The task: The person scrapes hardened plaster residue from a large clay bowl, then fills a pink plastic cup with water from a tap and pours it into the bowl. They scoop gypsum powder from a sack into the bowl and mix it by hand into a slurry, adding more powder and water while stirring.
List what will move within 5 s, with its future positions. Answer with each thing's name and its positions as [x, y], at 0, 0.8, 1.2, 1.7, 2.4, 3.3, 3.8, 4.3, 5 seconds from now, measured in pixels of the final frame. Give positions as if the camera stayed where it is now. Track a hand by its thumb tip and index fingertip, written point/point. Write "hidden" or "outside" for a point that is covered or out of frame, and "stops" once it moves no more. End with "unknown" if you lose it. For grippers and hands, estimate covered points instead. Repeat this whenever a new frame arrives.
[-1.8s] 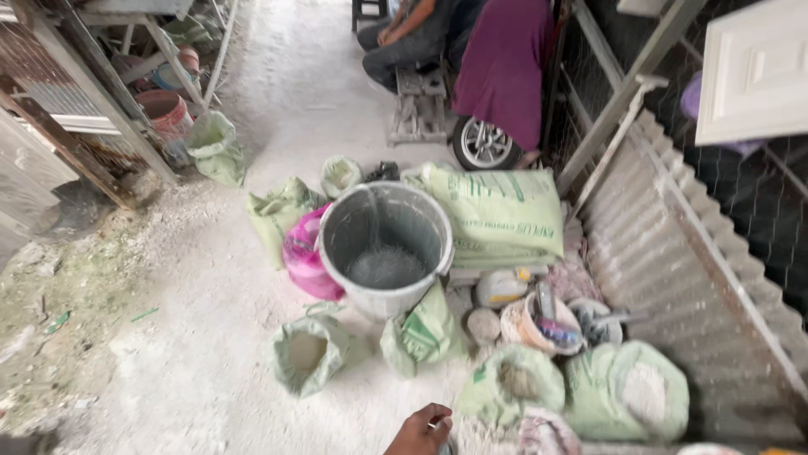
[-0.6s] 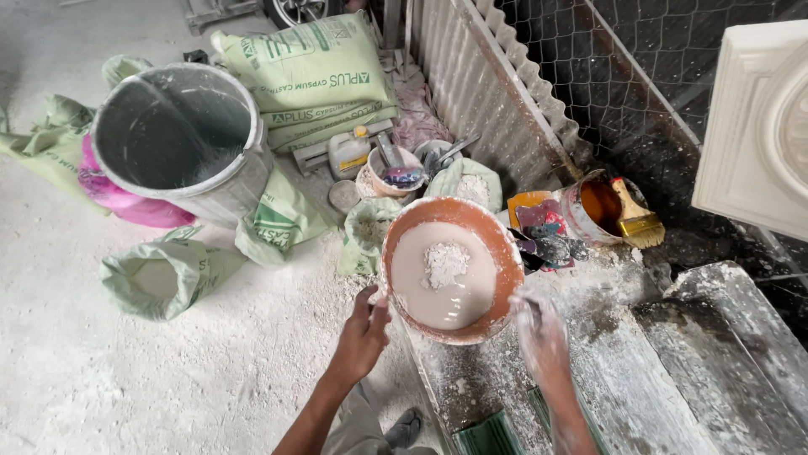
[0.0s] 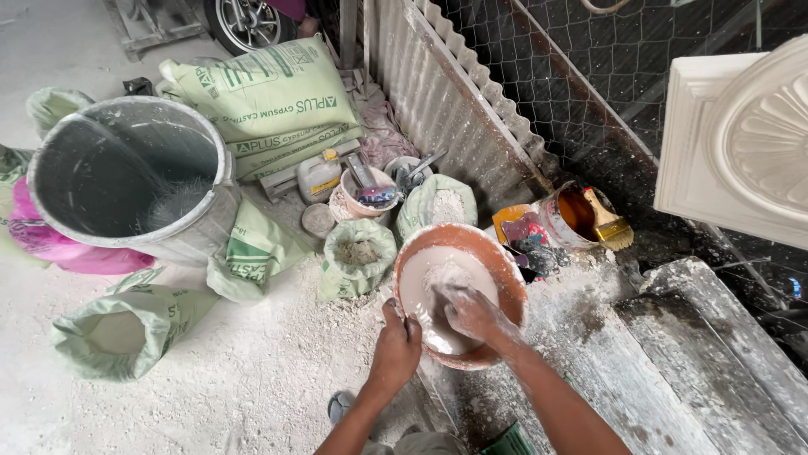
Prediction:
handful of white gypsum powder: hidden hidden hidden hidden hidden hidden hidden [136, 346] [105, 341]
left hand: [414, 319]/[395, 302] [411, 308]/[394, 291] [408, 336]/[386, 313] [386, 323]/[383, 319] [264, 422]/[264, 416] [109, 375]/[123, 378] [128, 374]/[145, 371] [133, 385]/[131, 394] [65, 353]/[86, 324]
right hand: [450, 303]/[436, 283] [489, 307]/[486, 304] [493, 320]/[491, 319] [481, 330]/[476, 319] [349, 380]/[342, 378] [139, 337]/[144, 329] [157, 353]/[161, 349] [132, 359]/[134, 354] [74, 358]/[82, 350]

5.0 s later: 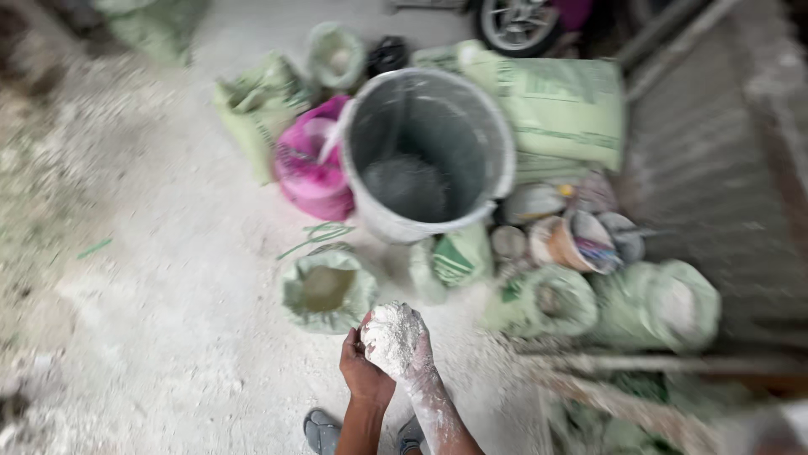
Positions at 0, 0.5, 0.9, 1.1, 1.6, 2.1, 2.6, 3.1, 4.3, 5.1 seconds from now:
handful of white gypsum powder: [393, 336] outside outside outside hidden hidden hidden hidden hidden hidden
left hand: [354, 330]/[377, 309] [667, 420]/[703, 409] [779, 440]/[759, 423] outside/[802, 431] outside outside outside outside [755, 427]/[727, 401] [791, 450]/[756, 421]
right hand: [368, 344]/[370, 336] outside/[666, 449] outside/[805, 452] outside/[795, 452] outside outside outside outside outside outside

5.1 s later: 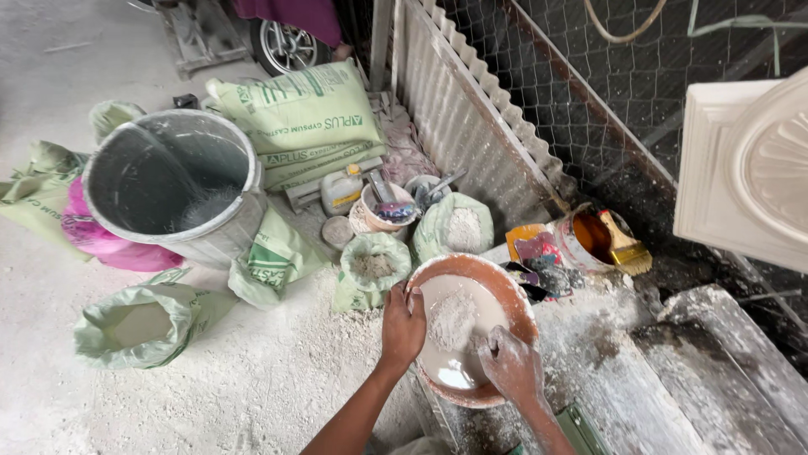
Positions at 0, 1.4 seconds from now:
right hand: [485, 350]/[495, 346] [447, 357]/[443, 352]

